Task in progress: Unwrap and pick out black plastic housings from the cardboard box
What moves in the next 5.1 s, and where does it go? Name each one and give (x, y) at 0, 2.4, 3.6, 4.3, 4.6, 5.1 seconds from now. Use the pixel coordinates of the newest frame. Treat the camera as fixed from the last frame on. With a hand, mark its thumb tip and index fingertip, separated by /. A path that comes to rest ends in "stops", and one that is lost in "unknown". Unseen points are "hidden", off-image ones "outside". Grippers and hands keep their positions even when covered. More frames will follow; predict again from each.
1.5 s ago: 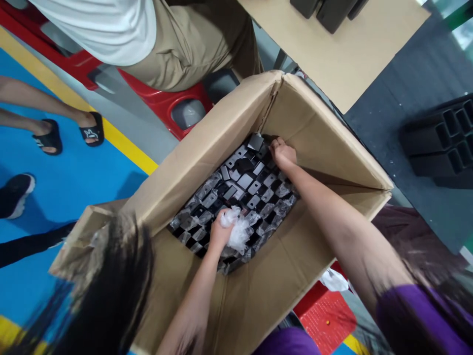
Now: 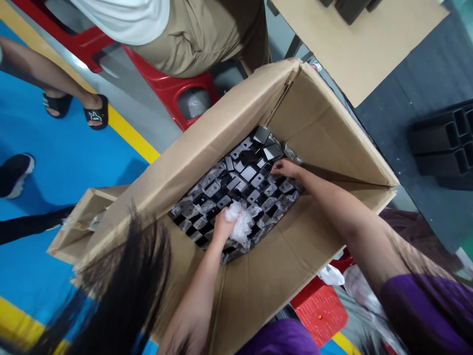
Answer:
bunch of crumpled clear plastic wrappers: (239, 223) hidden (211, 290) (213, 233) (217, 216) (212, 216)
right hand: (271, 174)/(272, 175) (243, 189)/(240, 170) (220, 187)/(219, 184) (208, 182)/(210, 184) (214, 182)/(216, 182) (219, 167)/(219, 170)

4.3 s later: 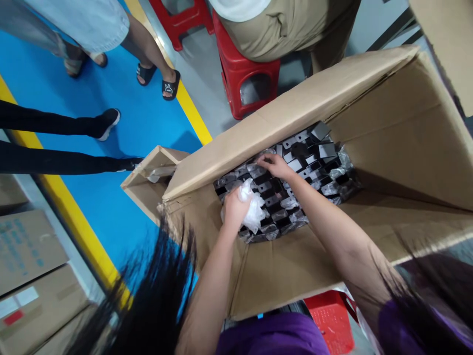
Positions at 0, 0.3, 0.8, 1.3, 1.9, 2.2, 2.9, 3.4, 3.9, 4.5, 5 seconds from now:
bunch of crumpled clear plastic wrappers: (251, 207) (254, 194) (250, 192) (255, 203) (249, 202) (246, 207) (246, 209) (252, 221) (253, 217) (256, 228) (255, 226)
left hand: (248, 196)/(247, 194) (251, 185)/(252, 180) (248, 182)/(245, 182) (253, 194)/(252, 192) (247, 196)/(237, 187) (241, 200)/(241, 203) (243, 204)/(236, 197) (248, 213)/(246, 213) (248, 212)/(239, 203) (252, 221)/(251, 217) (254, 223)/(252, 219)
right hand: (255, 161)/(255, 163) (260, 162)/(260, 164) (268, 150)/(266, 153) (256, 172)/(254, 169) (243, 187)/(245, 188) (242, 180)/(238, 177) (238, 193)/(240, 195) (238, 187)/(238, 188) (240, 202)/(242, 204) (244, 199)/(244, 201) (236, 199)/(232, 197)

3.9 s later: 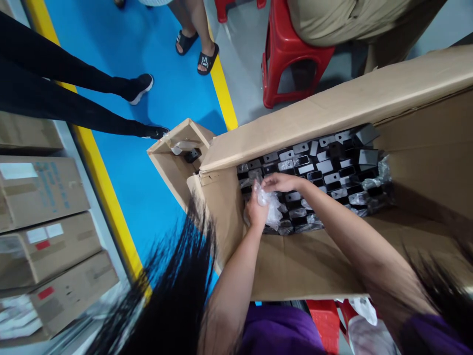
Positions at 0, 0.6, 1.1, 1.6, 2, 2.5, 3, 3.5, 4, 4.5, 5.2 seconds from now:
bunch of crumpled clear plastic wrappers: (269, 206) (269, 218) (269, 215) (274, 227) (274, 223) (269, 217) (279, 251) (288, 263) (283, 272) (283, 277) (284, 277)
left hand: (265, 201)/(258, 190) (267, 210)/(266, 206) (269, 213)/(267, 208) (273, 221)/(270, 214) (268, 216)/(263, 209) (265, 208)/(248, 195) (279, 243)/(279, 234) (287, 263)/(290, 250) (279, 270)/(285, 259) (281, 274)/(284, 264) (283, 275)/(285, 264)
right hand: (261, 188)/(262, 190) (264, 187)/(262, 189) (256, 185)/(252, 182) (249, 180)/(248, 182) (250, 185)/(249, 182) (251, 179)/(252, 182) (262, 200)/(254, 187) (263, 186)/(266, 177) (263, 191)/(264, 184) (256, 194)/(253, 181) (252, 194)/(250, 181)

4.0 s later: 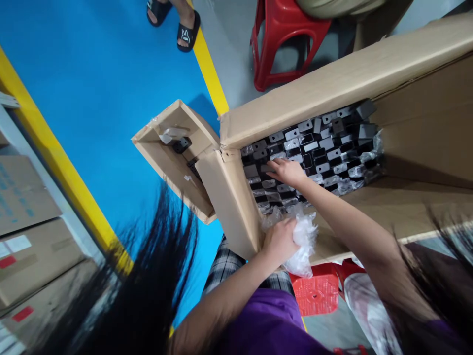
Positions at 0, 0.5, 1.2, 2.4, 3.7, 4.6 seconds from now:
left hand: (296, 240)/(299, 230) (299, 243)/(299, 234) (301, 244)/(300, 235) (301, 242)/(298, 232) (298, 237)/(293, 228) (296, 232)/(296, 220)
right hand: (269, 171)/(269, 165) (261, 176)/(256, 163) (257, 176)/(253, 164) (253, 172)/(249, 163) (257, 180)/(257, 181) (295, 209)/(293, 212)

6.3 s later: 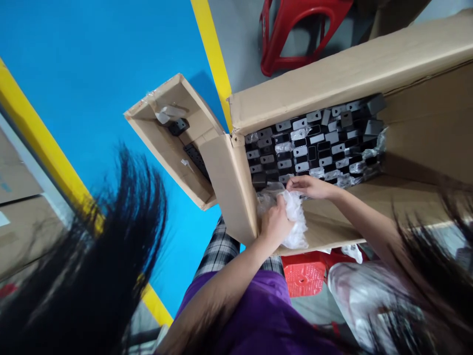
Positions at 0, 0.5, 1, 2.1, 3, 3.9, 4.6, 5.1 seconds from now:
bunch of crumpled clear plastic wrappers: (293, 219) (296, 226) (295, 227) (300, 216) (271, 179) (261, 216) (263, 214) (258, 211)
left hand: (291, 217)/(282, 198) (294, 226)/(292, 221) (292, 226)/(292, 221) (296, 211)/(296, 209) (275, 169)/(273, 169) (263, 203)/(263, 210) (262, 200)/(267, 203) (273, 186)/(264, 193)
right hand: (286, 194)/(288, 195) (264, 186)/(259, 175) (271, 177)/(265, 176) (290, 139)/(295, 142) (297, 132)/(298, 125) (248, 136)/(244, 138) (249, 135)/(247, 136) (314, 142)/(305, 146)

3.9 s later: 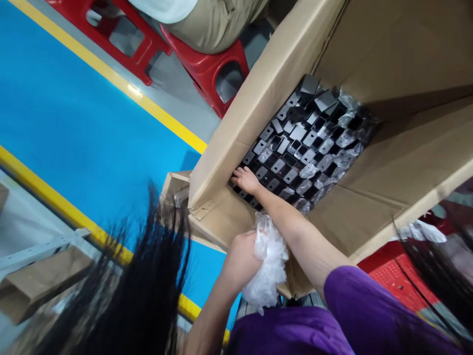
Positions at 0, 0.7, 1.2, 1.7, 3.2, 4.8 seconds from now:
bunch of crumpled clear plastic wrappers: (267, 262) (270, 257) (259, 261) (262, 311) outside hidden
black plastic housing in clear wrap: hidden hidden (261, 180) (274, 274) hidden hidden
left hand: (263, 247)/(267, 254) (262, 244)/(270, 243) (257, 231)/(258, 238) (269, 291)/(264, 277) unknown
right hand: (234, 181)/(233, 183) (232, 182)/(233, 183) (267, 171)/(268, 174) (297, 298)/(286, 272) unknown

